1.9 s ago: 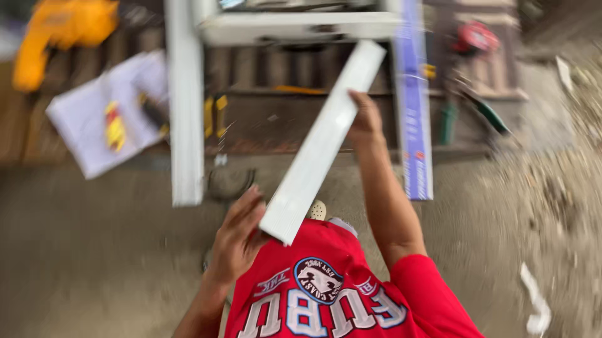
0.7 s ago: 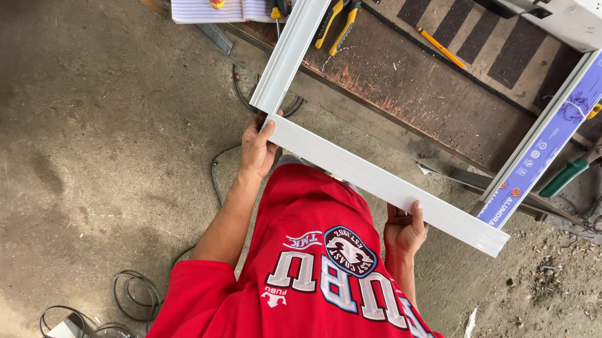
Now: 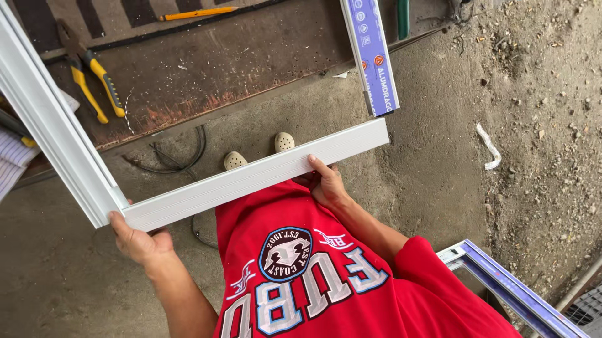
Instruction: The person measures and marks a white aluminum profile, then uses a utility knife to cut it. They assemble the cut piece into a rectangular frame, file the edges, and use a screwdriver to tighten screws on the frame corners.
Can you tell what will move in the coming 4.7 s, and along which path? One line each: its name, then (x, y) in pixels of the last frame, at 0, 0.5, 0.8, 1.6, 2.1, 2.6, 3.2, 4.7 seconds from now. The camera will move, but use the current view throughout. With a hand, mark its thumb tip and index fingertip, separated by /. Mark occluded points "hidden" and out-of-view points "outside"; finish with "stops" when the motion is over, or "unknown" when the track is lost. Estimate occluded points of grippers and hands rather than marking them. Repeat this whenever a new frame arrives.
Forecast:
short white aluminum profile: (259, 176) (252, 178) (252, 178) (272, 167) (236, 185) (242, 186) (247, 179) (276, 158)
long grooved white aluminum profile: (49, 122) (49, 122) (49, 122) (49, 122) (49, 122) (49, 122) (49, 122) (89, 124)
aluminum profile with purple film: (371, 52) (371, 52) (371, 52) (371, 52) (371, 52) (371, 52) (371, 52) (401, 32)
left hand: (109, 217)/(119, 205) (106, 222)/(111, 212) (104, 223)/(105, 212) (105, 217)/(106, 207) (62, 248)/(74, 229) (76, 244)/(79, 232) (82, 238)/(91, 226) (112, 234)/(107, 208)
right hand: (312, 158)/(308, 154) (308, 159)/(303, 155) (306, 161)/(303, 155) (317, 151)/(312, 150) (296, 164)/(292, 161) (301, 164)/(294, 161) (379, 133)/(385, 117) (449, 95)/(420, 81)

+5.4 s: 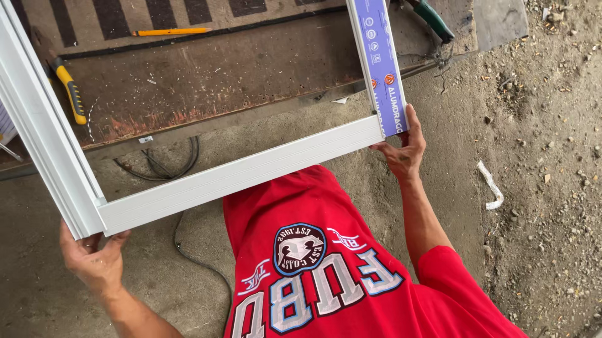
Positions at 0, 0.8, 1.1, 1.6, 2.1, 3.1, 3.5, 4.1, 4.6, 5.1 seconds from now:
short white aluminum profile: (243, 175) (258, 157) (258, 156) (258, 153) (253, 157) (242, 160) (231, 164) stops
long grooved white aluminum profile: (39, 127) (64, 157) (70, 161) (66, 158) (56, 144) (3, 102) (9, 98) stops
aluminum profile with purple film: (378, 64) (356, 64) (357, 86) (368, 76) (345, 40) outside (310, 24) stops
left hand: (125, 228)/(75, 216) (146, 204)/(66, 188) (148, 208)/(72, 190) (149, 200)/(77, 185) (136, 198)/(75, 188) (121, 205)/(78, 192) (61, 188)/(64, 183) (31, 122)/(11, 108) (33, 126)/outside (4, 88)/outside
right hand: (369, 145)/(409, 104) (379, 126)/(409, 90) (377, 124)/(409, 89) (384, 118)/(418, 85) (380, 122)/(421, 85) (372, 130)/(398, 102) (376, 125)/(417, 101) (245, 145)/(254, 120) (208, 145)/(212, 126) (212, 146)/(214, 129)

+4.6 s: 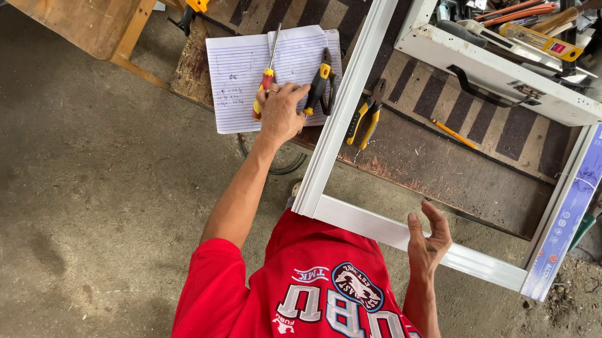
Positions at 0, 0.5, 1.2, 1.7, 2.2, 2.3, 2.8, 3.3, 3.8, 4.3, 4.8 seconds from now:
black and yellow screwdriver: (317, 88) (306, 66) (313, 68) (313, 68) hidden hidden hidden hidden hidden hidden hidden
red and yellow screwdriver: (267, 79) (267, 79) (269, 70) (302, 134) (469, 302) (491, 329) outside (585, 319) (591, 299) (598, 301) (576, 265)
black plastic end cap: hidden hidden hidden hidden hidden hidden hidden hidden (507, 264) (523, 252) (521, 271)
left hand: (302, 116)/(308, 87) (308, 84)/(297, 53) (290, 92)/(281, 87) (290, 155)/(286, 148) (445, 301)/(441, 295) (449, 299)/(448, 293) (449, 290)/(451, 283) (492, 274)/(485, 270) (516, 276)/(498, 262) (537, 257)/(513, 248) (528, 280)/(508, 272)
right hand: (411, 216)/(424, 205) (412, 218)/(422, 208) (417, 222)/(427, 211) (365, 242)/(368, 217) (442, 304)/(438, 283) (461, 329)/(468, 311) outside/(513, 337) (551, 313)/(555, 301) (568, 291)/(571, 278) (581, 288)/(585, 277) (548, 240)/(548, 238)

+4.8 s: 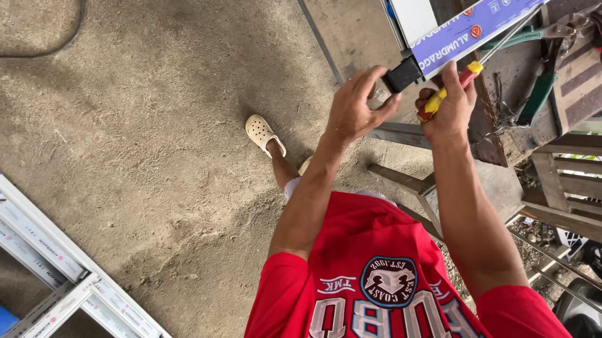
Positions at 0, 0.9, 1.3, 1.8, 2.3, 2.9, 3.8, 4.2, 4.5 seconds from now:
red and yellow screwdriver: (468, 75) (422, 132) (425, 134) (420, 132) (388, 121) outside outside outside outside
black plastic end cap: (403, 74) (384, 141) (385, 139) (377, 144) (355, 132) outside outside outside outside
left hand: (401, 93)/(387, 68) (375, 153)/(370, 133) (376, 153)/(373, 136) (363, 148)/(366, 139) (352, 144)/(346, 125) outside outside outside outside
right hand: (452, 65)/(451, 72) (398, 145)/(409, 130) (410, 144)/(412, 132) (401, 141)/(406, 135) (366, 129)/(374, 123) outside outside outside outside

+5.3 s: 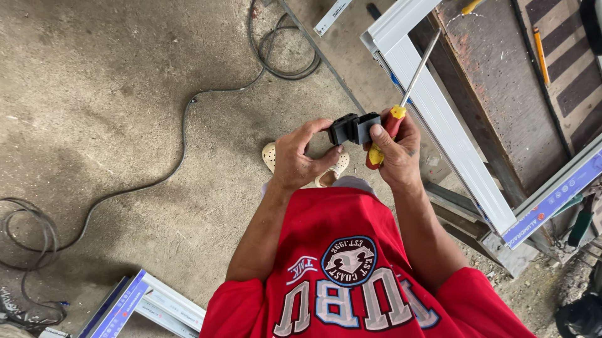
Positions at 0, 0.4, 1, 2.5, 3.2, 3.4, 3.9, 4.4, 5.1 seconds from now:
red and yellow screwdriver: (396, 117) (391, 125) (399, 133) (364, 146) (359, 173) (391, 171) (383, 175) (439, 149) (424, 167)
black plastic end cap: (367, 128) (363, 133) (370, 139) (357, 177) (357, 190) (379, 190) (379, 192) (402, 174) (395, 185)
black plastic end cap: (342, 129) (342, 135) (352, 137) (344, 165) (333, 170) (336, 171) (332, 173) (329, 86) (353, 50)
left hand: (341, 149)/(329, 121) (341, 153)/(330, 124) (347, 155)/(341, 127) (334, 181)/(350, 150) (323, 178)/(328, 157) (320, 178)/(324, 160) (317, 179)/(319, 161) (323, 96)/(316, 77) (354, 62)/(344, 46)
right hand: (375, 127)/(382, 117) (372, 133)/(377, 126) (377, 141)/(384, 134) (363, 192)/(359, 145) (353, 196)/(361, 162) (375, 197)/(385, 160) (373, 200)/(380, 163) (402, 175)/(426, 145) (398, 184)/(414, 165)

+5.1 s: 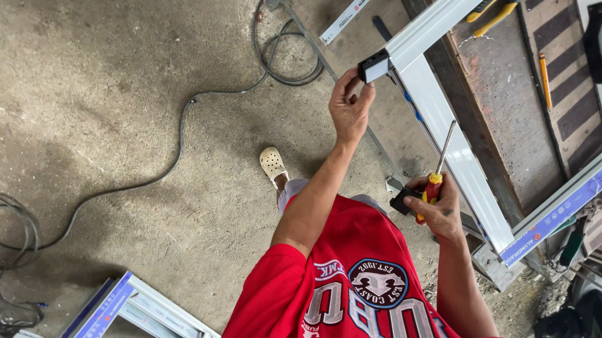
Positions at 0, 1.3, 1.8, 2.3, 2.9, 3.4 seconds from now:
red and yellow screwdriver: (434, 184) (415, 184) (408, 185) (414, 191) (434, 227) (457, 310)
black plastic end cap: (404, 200) (390, 203) (385, 202) (389, 207) (401, 218) (437, 273)
black plastic end cap: (373, 67) (388, 63) (390, 60) (390, 59) hidden hidden
left hand: (374, 78)/(364, 61) (392, 79)/(374, 57) (405, 69)/(379, 40) (391, 81)/(373, 56) (389, 227)/(391, 204) (428, 273)/(431, 273)
right hand: (407, 199)/(423, 181) (393, 201)/(404, 183) (387, 201)/(398, 184) (393, 205)/(404, 190) (407, 236)/(425, 220) (440, 306)/(450, 303)

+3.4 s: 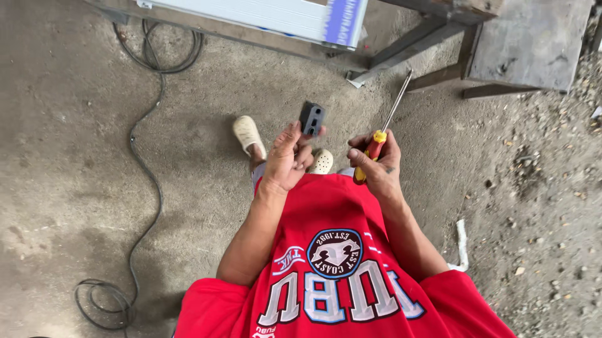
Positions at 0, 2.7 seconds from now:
red and yellow screwdriver: (377, 142) (411, 155)
left hand: (295, 125)/(309, 123) (330, 35)/(322, 33)
right hand: (352, 151)/(367, 139) (391, 157)/(403, 152)

